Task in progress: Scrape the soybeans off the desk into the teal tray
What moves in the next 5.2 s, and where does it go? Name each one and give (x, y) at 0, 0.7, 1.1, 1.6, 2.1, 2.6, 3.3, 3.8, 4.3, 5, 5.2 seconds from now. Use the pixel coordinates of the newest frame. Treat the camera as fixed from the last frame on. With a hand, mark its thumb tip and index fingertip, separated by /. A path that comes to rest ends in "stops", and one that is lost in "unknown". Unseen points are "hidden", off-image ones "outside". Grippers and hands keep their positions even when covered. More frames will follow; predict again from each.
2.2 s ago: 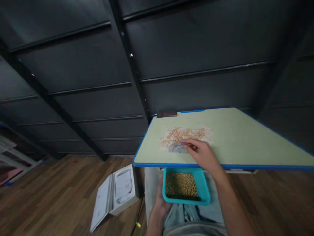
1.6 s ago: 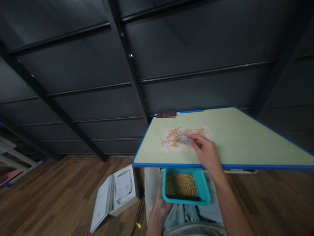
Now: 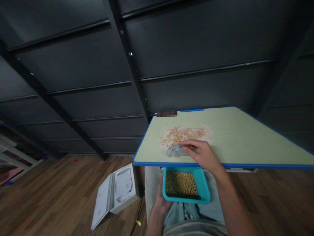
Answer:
clear plastic protractor: (176, 151) (176, 154) (175, 154) (175, 155) (176, 151) (180, 142) (176, 148) (178, 146) (177, 149) (175, 153) (175, 154)
right hand: (183, 148)/(179, 145) (183, 152)/(178, 149) (183, 152)/(178, 148) (183, 153)/(178, 150) (183, 149)/(178, 147) (189, 142)/(184, 139) (184, 147)/(179, 145) (185, 145)/(181, 143) (184, 147)/(179, 144) (183, 150)/(179, 148) (183, 150)/(179, 148)

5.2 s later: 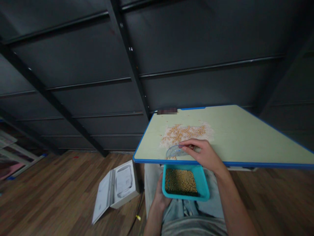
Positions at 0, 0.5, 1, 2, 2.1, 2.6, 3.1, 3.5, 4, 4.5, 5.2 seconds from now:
clear plastic protractor: (175, 151) (175, 152) (175, 154) (175, 150) (175, 150) (175, 153) (176, 149) (180, 141) (177, 145) (174, 151) (174, 153)
right hand: (183, 148)/(179, 146) (184, 148)/(179, 147) (182, 150)/(177, 148) (183, 148)/(178, 145) (183, 148)/(179, 146) (183, 150)/(179, 148) (184, 147)/(180, 145) (188, 140)/(184, 137) (185, 144)/(181, 142) (183, 148)/(178, 147) (182, 150)/(176, 148)

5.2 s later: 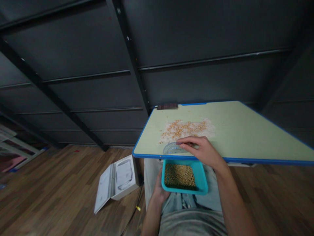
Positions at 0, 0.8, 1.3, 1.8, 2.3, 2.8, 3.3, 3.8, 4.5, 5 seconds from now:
clear plastic protractor: (173, 148) (179, 138) (189, 130) (194, 126) (199, 124) (198, 124) (202, 126) (199, 128) (190, 129) (184, 133)
left hand: (166, 169)/(171, 172) (166, 166)/(171, 170) (166, 167)/(171, 167) (166, 167)/(171, 168) (166, 167)/(171, 168) (165, 167)/(171, 165) (166, 167)/(171, 165) (166, 167)/(171, 165) (165, 167)/(171, 167) (167, 169)/(170, 172)
right hand: (181, 146)/(176, 144) (187, 137)/(182, 135) (195, 131)/(192, 128) (202, 129)/(199, 126) (201, 129)/(198, 124) (202, 129)/(199, 125) (204, 131)/(200, 124) (202, 133)/(196, 127) (197, 133)/(191, 129) (193, 134)/(185, 131)

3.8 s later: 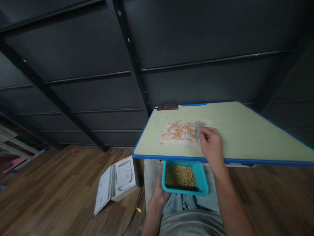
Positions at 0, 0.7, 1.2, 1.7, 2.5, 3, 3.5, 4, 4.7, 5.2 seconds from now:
clear plastic protractor: (199, 128) (190, 130) (184, 134) (180, 140) (177, 143) (179, 138) (181, 137) (179, 141) (176, 149) (181, 135)
left hand: (166, 168)/(171, 165) (166, 168)/(171, 167) (167, 170)/(170, 172) (166, 168)/(171, 172) (167, 169)/(170, 171) (167, 169)/(171, 170) (166, 168)/(171, 172) stops
right hand: (202, 133)/(196, 128) (197, 134)/(191, 129) (193, 135)/(185, 132) (188, 139)/(181, 137) (186, 142)/(180, 143) (189, 139)/(183, 139) (191, 137)/(184, 139) (188, 140)/(182, 141) (185, 147)/(180, 149) (191, 136)/(185, 136)

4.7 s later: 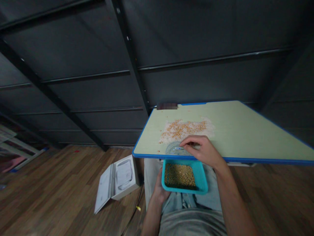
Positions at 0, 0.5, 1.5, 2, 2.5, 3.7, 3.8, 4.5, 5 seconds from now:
clear plastic protractor: (176, 148) (181, 134) (178, 141) (177, 144) (176, 147) (179, 138) (179, 139) (177, 143) (179, 148)
right hand: (185, 146)/(180, 148) (190, 135)/(184, 135) (187, 140)/(182, 141) (186, 142)/(181, 144) (185, 144)/(180, 146) (187, 137)/(182, 137) (187, 138)/(182, 138) (186, 142)/(181, 143) (187, 145)/(183, 147)

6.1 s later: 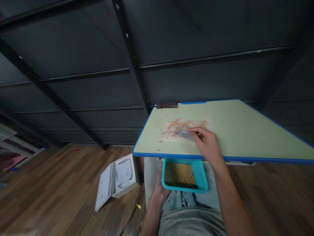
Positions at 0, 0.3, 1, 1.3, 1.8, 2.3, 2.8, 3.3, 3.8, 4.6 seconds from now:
clear plastic protractor: (184, 132) (188, 131) (190, 129) (189, 130) (186, 130) (185, 132) stops
right hand: (194, 133)/(187, 132) (195, 133)/(189, 129) (198, 131)/(191, 125) (197, 132)/(189, 127) (194, 133)/(186, 128) (193, 134)/(186, 129) stops

